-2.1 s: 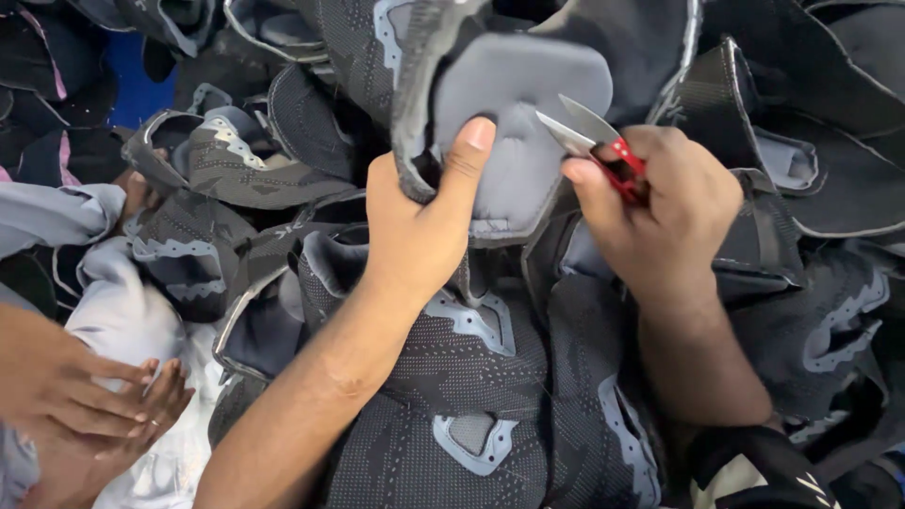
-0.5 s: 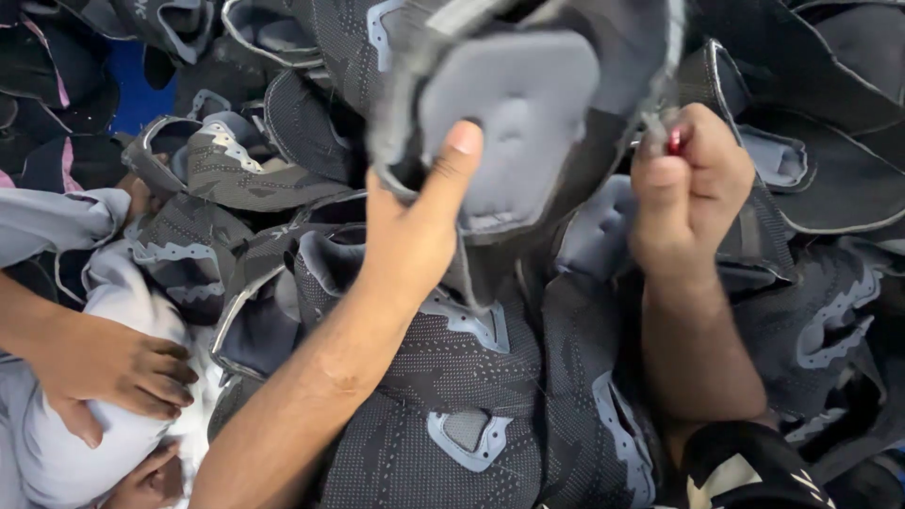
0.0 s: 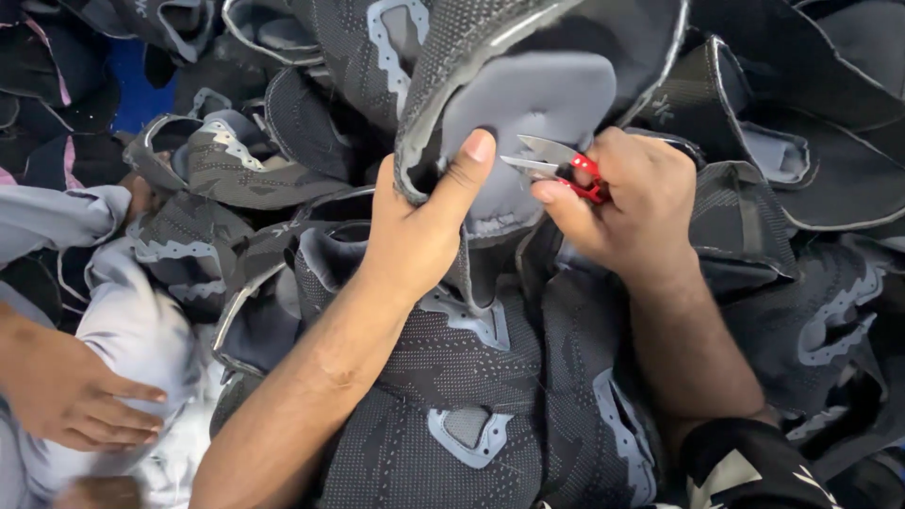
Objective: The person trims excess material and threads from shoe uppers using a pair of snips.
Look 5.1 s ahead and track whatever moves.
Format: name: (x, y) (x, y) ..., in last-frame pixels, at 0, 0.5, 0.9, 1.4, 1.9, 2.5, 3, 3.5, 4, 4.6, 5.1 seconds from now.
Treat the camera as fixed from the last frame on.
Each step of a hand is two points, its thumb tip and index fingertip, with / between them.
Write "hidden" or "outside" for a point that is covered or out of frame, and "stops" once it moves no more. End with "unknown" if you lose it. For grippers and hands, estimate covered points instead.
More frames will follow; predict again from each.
red-handled thread snips: (571, 170) (656, 143) (628, 135) (568, 160) (557, 213) (555, 256) (538, 169) (537, 172) (549, 162) (564, 150) (588, 163)
dark grey knit shoe upper: (534, 113) (537, 111) (526, 108) (549, 111) (519, 101) (464, 77) (412, 67) (433, 69) (470, 80) (456, 76) (454, 71)
left hand: (482, 144)/(494, 144) (482, 135)/(497, 121) (474, 137)/(492, 123) (496, 159)/(497, 195) (459, 134)/(462, 84) (421, 117)/(404, 66) (374, 114)/(381, 66) (407, 118)/(412, 77) (418, 117)/(435, 73) (406, 116)/(421, 74) (412, 109)/(412, 61)
right hand: (529, 188)/(593, 183) (603, 169)/(624, 184) (598, 156)/(616, 177) (539, 179)/(578, 183) (519, 210)/(545, 139) (519, 264)/(530, 254) (509, 191)/(542, 169) (506, 192)/(542, 176) (562, 175)/(566, 183) (554, 167)/(577, 167) (548, 259)/(564, 232)

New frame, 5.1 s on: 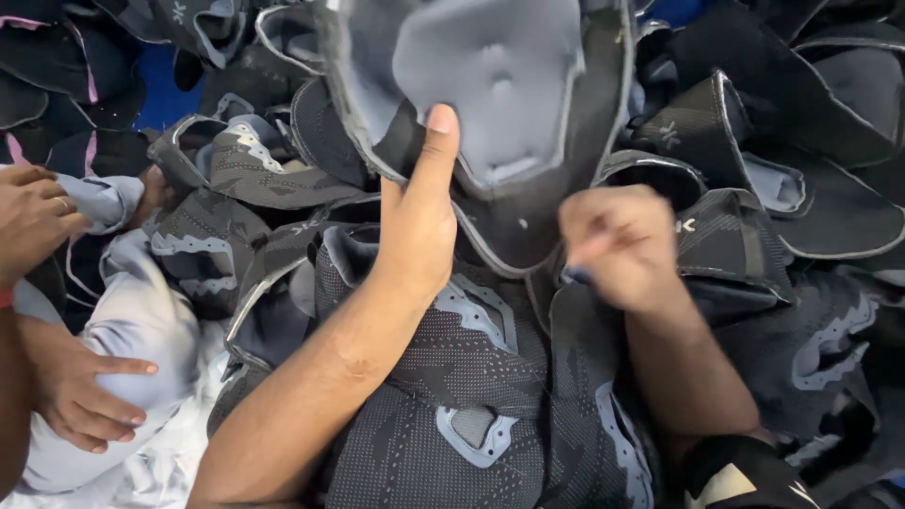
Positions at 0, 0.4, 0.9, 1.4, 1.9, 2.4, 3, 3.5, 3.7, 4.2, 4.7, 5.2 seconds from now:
red-handled thread snips: (601, 176) (624, 187) (602, 182) (643, 165) hidden hidden (880, 220) (647, 174) (552, 163) (575, 164) (616, 156) (722, 129)
dark grey knit shoe upper: (481, 88) (503, 108) (505, 104) (481, 105) (537, 113) (668, 344) hidden hidden hidden hidden hidden hidden
dark grey knit shoe upper: (411, 52) (411, 52) (411, 52) (411, 52) (411, 52) (411, 52) (411, 52) (411, 52) (411, 52) (430, 50) (340, 46) (556, 125)
left hand: (442, 119)/(442, 77) (477, 162)/(465, 106) (478, 158)/(469, 109) (460, 150)/(444, 96) (495, 161)/(497, 129) (603, 312)/(625, 296) (459, 108)/(467, 88) (454, 97)/(452, 73) (354, 75)/(343, 48) (427, 94)/(342, 40) (256, 62)/(223, 71) (572, 314)/(559, 135)
right hand: (562, 263)/(576, 240) (663, 179)/(603, 219) (632, 173)/(581, 206) (623, 172)/(656, 159) (769, 191)/(761, 155) (842, 166)/(821, 170) outside/(882, 216) (608, 135)/(597, 106) (535, 157)/(521, 124) (554, 135)/(535, 118) (597, 118)/(568, 106) (698, 135)/(632, 98)

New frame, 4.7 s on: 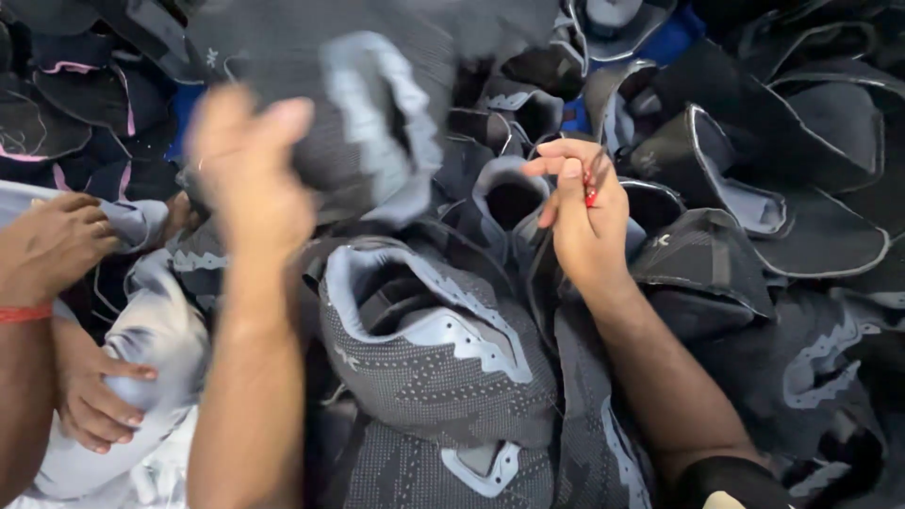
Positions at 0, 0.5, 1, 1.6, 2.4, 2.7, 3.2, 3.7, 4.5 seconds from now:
red-handled thread snips: (591, 192) (681, 170) (650, 226) (635, 254) (576, 202) hidden hidden hidden hidden
dark grey knit shoe upper: (361, 106) (534, 165) (556, 143) (374, 75) (398, 131) (438, 86) (528, 107) (550, 102) (559, 135)
left hand: (295, 117)/(270, 124) (529, 308)/(517, 165) (463, 185)/(506, 191) (401, 177)/(441, 165) (494, 250)/(509, 201) (335, 172)/(402, 146) (456, 181)/(545, 238) (438, 175)/(522, 205) (484, 209)/(546, 222)
right hand: (571, 161)/(548, 152) (659, 174)/(604, 145) (627, 222)/(603, 245) (617, 221)/(571, 217) (568, 216)/(566, 213) (597, 219)/(576, 217) (611, 218)/(614, 206) (629, 220)/(621, 200) (639, 220)/(677, 172)

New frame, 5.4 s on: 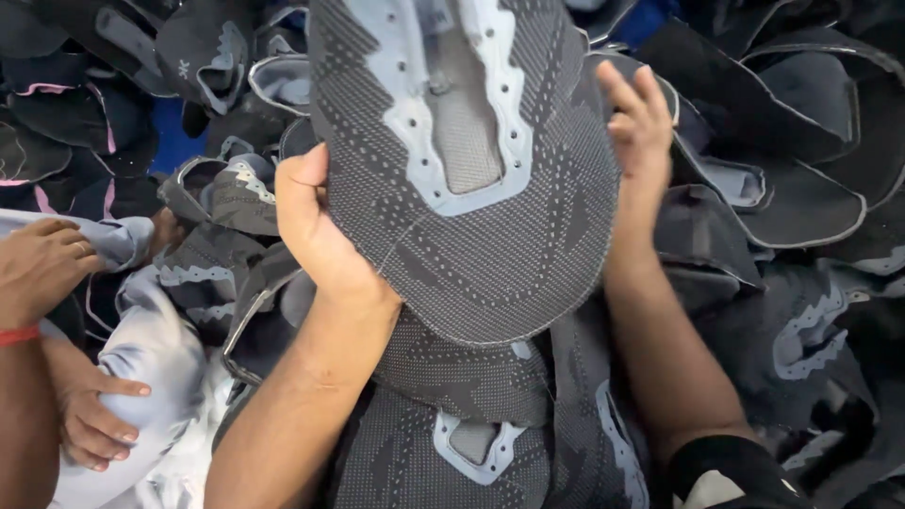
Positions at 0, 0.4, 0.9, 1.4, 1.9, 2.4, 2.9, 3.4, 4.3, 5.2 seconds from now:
red-handled thread snips: hidden (767, 187) (698, 182) (631, 144) (571, 196) (571, 184) (688, 181) (620, 214) (569, 198) (619, 189)
dark grey knit shoe upper: (460, 148) (496, 164) (498, 153) (433, 98) (504, 136) (486, 127) (512, 110) (483, 115) (490, 105) (495, 103)
left hand: (311, 148)/(368, 126) (330, 164)/(377, 157) (358, 133)/(437, 112) (415, 141)/(415, 118) (477, 184)/(482, 157) (468, 180)/(470, 159) (434, 184)/(440, 120) (489, 196)/(494, 169) (480, 192)/(482, 173) (482, 189)/(482, 157)
right hand: (590, 126)/(602, 116) (708, 118)/(701, 157) (611, 165)/(650, 208) (618, 157)/(607, 160) (550, 223)/(579, 201) (562, 198)/(588, 193) (624, 184)/(640, 140) (582, 199)/(615, 210) (544, 210)/(568, 211) (596, 206)/(609, 203)

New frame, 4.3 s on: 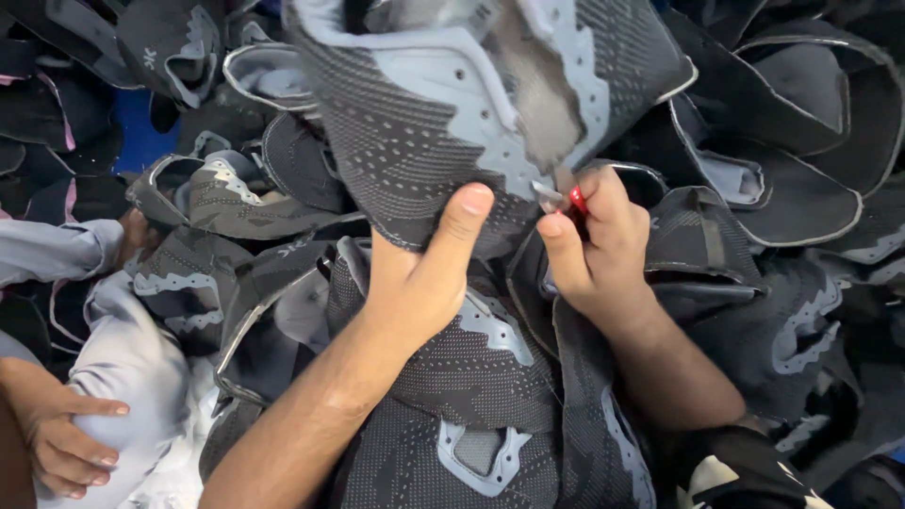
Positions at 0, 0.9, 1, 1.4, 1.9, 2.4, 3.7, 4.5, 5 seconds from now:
red-handled thread snips: (568, 198) (624, 191) (666, 168) (701, 140) (703, 203) (598, 192) (602, 214) (539, 209) (570, 188)
dark grey knit shoe upper: (488, 99) (495, 97) (499, 88) (507, 115) (515, 146) (490, 152) (495, 163) (480, 154) (479, 147)
left hand: (477, 196)/(478, 174) (480, 193)/(479, 157) (477, 193)/(476, 153) (455, 202)/(451, 142) (383, 233)/(453, 198) (366, 161)/(451, 133) (512, 199)/(487, 209) (455, 172)/(427, 113) (436, 151)/(431, 108)
right hand: (542, 211)/(567, 212) (601, 210)/(611, 205) (645, 189)/(641, 185) (648, 154)/(646, 110) (642, 211)/(626, 187) (550, 176)/(545, 152) (561, 207)/(562, 167) (512, 217)/(543, 211) (543, 201)/(571, 181)

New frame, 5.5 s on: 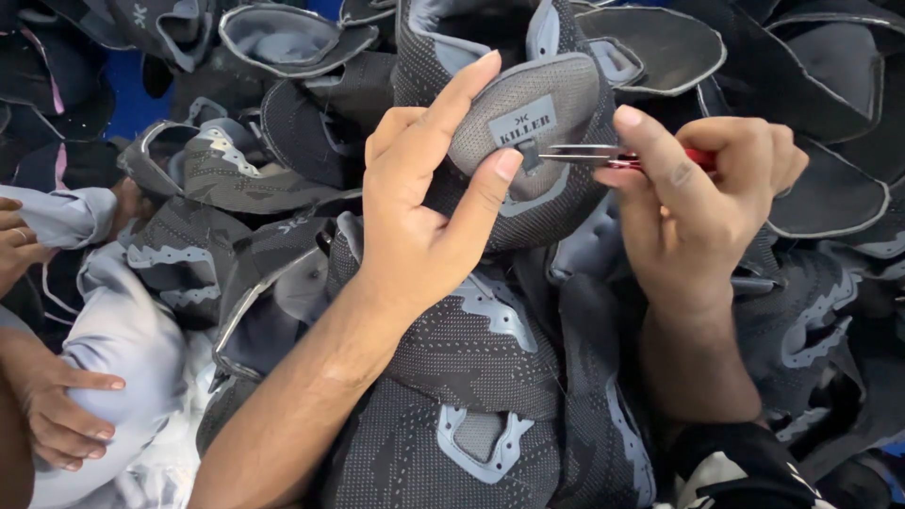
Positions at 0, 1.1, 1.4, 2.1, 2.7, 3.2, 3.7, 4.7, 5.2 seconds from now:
red-handled thread snips: (629, 158) (621, 162) (610, 164) (605, 166) (637, 171) (576, 158) (647, 148) (675, 125) (726, 148)
dark grey knit shoe upper: (509, 120) (514, 124) (516, 124) (517, 128) (525, 122) (517, 115) (533, 123) (543, 162) (563, 196)
left hand: (515, 161)/(489, 63) (514, 170)/(493, 86) (521, 178)/(495, 86) (530, 181)/(508, 91) (549, 200)/(530, 100) (479, 139)/(435, 36) (491, 149)/(489, 99) (531, 176)/(503, 124) (513, 227)/(529, 177)
right hand: (591, 171)/(625, 115) (582, 168)/(636, 140) (579, 175)/(622, 151) (578, 181)/(617, 154) (611, 188)/(633, 184) (552, 173)/(583, 152) (620, 159)/(626, 157) (610, 147)/(611, 107) (640, 146)/(639, 130)

